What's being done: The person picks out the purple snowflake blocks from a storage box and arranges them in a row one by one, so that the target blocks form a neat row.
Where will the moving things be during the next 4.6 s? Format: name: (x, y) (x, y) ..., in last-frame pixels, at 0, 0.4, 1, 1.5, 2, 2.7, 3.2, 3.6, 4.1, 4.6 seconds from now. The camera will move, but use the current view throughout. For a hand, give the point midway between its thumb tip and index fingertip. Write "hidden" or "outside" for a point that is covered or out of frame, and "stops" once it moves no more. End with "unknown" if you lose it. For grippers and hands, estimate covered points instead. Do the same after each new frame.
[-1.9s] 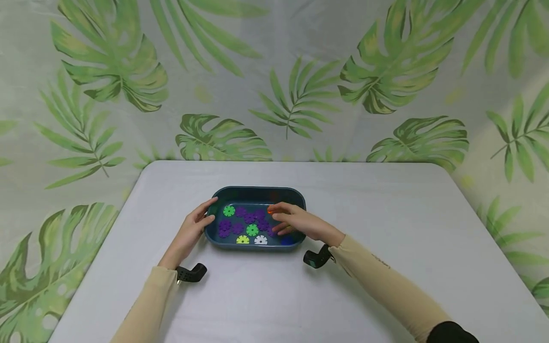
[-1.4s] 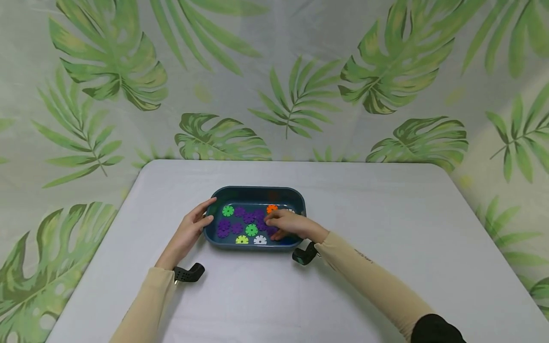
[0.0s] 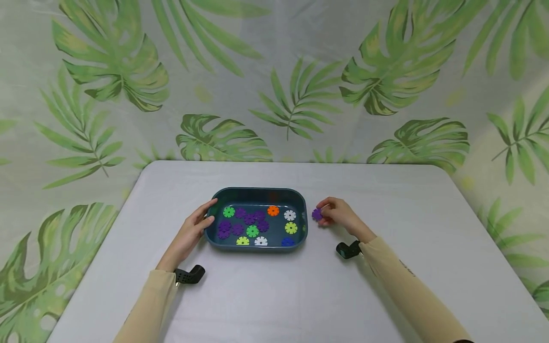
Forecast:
purple snowflake block: (262, 226) (262, 226) (262, 226) (262, 226) (263, 223) (322, 206) (332, 217) stops
right hand: (323, 210) (315, 200) (264, 217) (264, 223) (265, 221) (325, 201) (337, 212) (324, 201) (267, 206) (260, 211)

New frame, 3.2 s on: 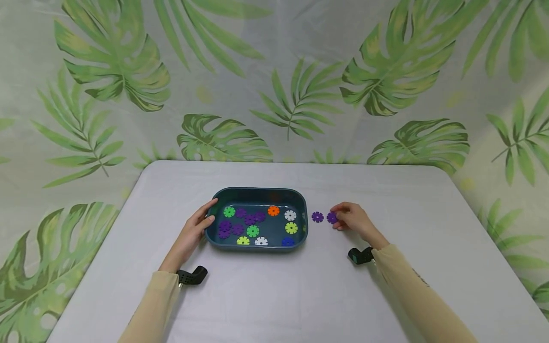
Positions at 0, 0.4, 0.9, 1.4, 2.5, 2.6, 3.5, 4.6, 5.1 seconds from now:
purple snowflake block: (260, 216) (260, 216) (260, 216) (258, 217) (290, 206) (306, 204) (348, 220) stops
right hand: (337, 212) (325, 201) (267, 206) (260, 212) (295, 202) (311, 199) (342, 203) (251, 215) (254, 214)

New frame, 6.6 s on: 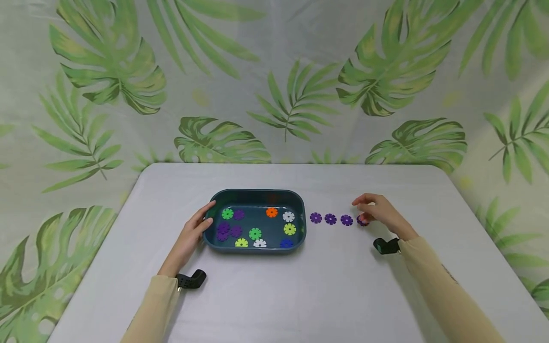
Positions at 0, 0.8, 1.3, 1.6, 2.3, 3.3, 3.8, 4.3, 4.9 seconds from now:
purple snowflake block: (238, 214) (238, 214) (237, 215) (238, 217) (273, 200) (377, 223) stops
right hand: (356, 205) (247, 202) (241, 215) (242, 218) (277, 194) (375, 210) (290, 199) (237, 221) (235, 225)

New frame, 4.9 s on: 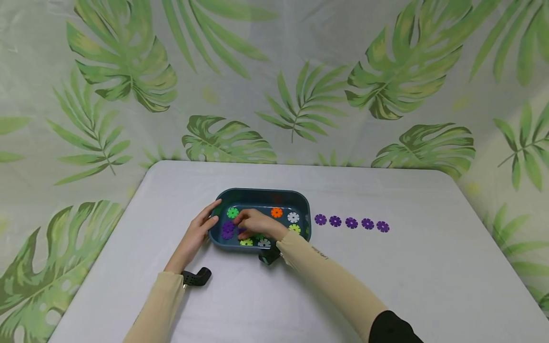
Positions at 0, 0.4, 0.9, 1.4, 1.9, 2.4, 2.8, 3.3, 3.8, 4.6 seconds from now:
purple snowflake block: (240, 230) (242, 228) (292, 209) (384, 214) (400, 227) stops
right hand: (240, 224) (245, 221) (297, 203) (386, 210) (403, 220) (329, 196) (250, 214) (230, 219) (228, 220) (237, 216)

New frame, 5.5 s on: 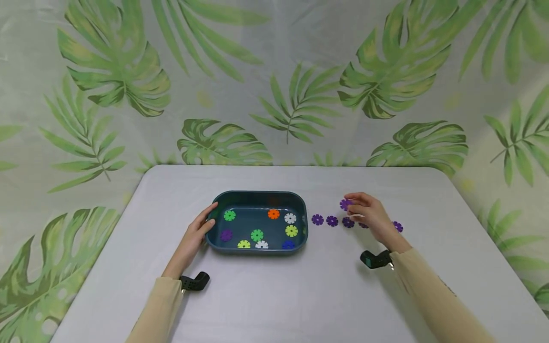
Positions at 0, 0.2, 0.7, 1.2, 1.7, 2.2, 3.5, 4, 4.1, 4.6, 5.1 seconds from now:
purple snowflake block: (346, 204) (386, 212) (413, 228) stops
purple snowflake block: (226, 235) (226, 235) (226, 235) (226, 235) (226, 235) (226, 234) (236, 229) (294, 207) (315, 204) (410, 217) (431, 229)
right hand: (350, 201) (388, 209) (417, 221) (334, 199) (240, 221) (229, 225) (241, 223) (299, 202) (319, 200) (412, 214) (433, 226)

